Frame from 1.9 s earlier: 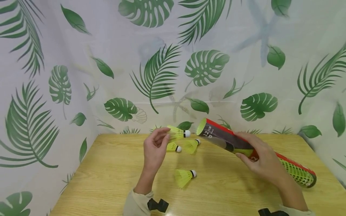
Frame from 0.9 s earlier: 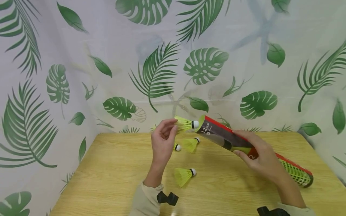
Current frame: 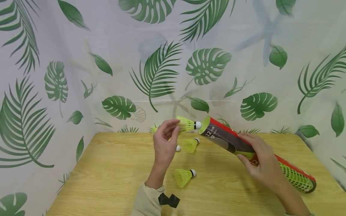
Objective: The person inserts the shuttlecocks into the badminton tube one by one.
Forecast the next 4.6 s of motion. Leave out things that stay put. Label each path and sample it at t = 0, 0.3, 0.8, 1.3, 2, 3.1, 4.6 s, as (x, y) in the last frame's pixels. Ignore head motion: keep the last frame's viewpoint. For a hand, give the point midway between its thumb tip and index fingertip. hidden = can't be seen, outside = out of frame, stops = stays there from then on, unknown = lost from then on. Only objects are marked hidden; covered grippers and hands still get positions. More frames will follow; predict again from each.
yellow shuttlecock: (189, 125) (192, 124) (199, 128) (199, 130) (201, 125) hidden hidden
left hand: (185, 123) (188, 123) (197, 127) (202, 129) (203, 129) (189, 135) (189, 164)

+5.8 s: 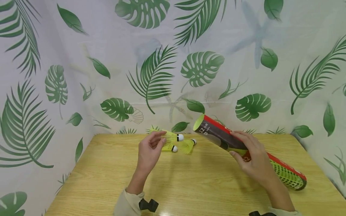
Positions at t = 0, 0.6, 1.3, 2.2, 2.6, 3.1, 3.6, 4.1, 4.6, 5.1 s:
yellow shuttlecock: (172, 138) (174, 128) (184, 124) (189, 125) (191, 124) (192, 124) hidden hidden hidden hidden
left hand: (173, 134) (173, 125) (183, 121) (192, 123) (195, 124) (197, 124) (197, 125) (189, 129) (170, 130) (170, 137)

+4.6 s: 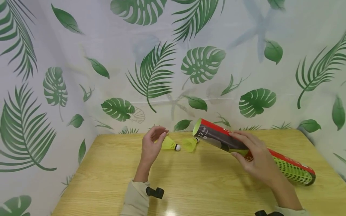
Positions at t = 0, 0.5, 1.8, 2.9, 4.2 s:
yellow shuttlecock: (170, 145) (170, 145) (163, 142) (160, 132) (156, 128)
left hand: (172, 129) (173, 136) (169, 136) (167, 128) (175, 125)

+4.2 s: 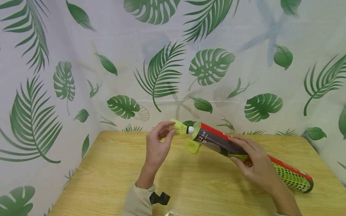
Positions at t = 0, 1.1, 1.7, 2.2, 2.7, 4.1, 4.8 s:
yellow shuttlecock: (182, 128) (190, 132) (191, 132) hidden hidden hidden hidden
left hand: (181, 126) (194, 132) (196, 132) (198, 132) (188, 128) (167, 131) (166, 133)

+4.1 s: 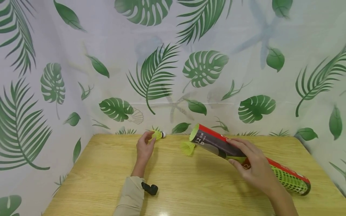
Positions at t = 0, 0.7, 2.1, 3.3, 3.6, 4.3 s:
red and black badminton tube: (249, 160) (249, 160) (249, 160) (247, 161) (246, 161) (242, 162)
yellow shuttlecock: (158, 135) (159, 139) (159, 129) (171, 129) (177, 131) (180, 135)
left hand: (162, 133) (160, 135) (159, 127) (169, 127) (174, 129) (180, 131)
right hand: (228, 148) (228, 148) (227, 147) (226, 147) (224, 148) (221, 150)

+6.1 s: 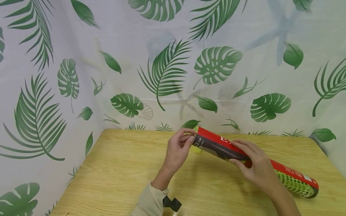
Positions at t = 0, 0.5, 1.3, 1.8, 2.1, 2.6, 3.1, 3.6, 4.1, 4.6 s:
red and black badminton tube: (254, 163) (255, 162) (267, 161) (271, 161) (273, 161) (273, 161) (272, 161) (268, 160) (262, 161) (258, 161)
yellow shuttlecock: (196, 150) (196, 150) (196, 150) (202, 144) (204, 144) (201, 147) (198, 140) (193, 130) (189, 127) (195, 131)
left hand: (198, 133) (200, 134) (200, 140) (201, 139) (204, 142) (200, 141) (193, 136) (187, 128) (184, 125) (190, 128)
right hand: (230, 149) (231, 149) (242, 145) (246, 144) (248, 143) (248, 144) (247, 143) (245, 144) (240, 146) (237, 146)

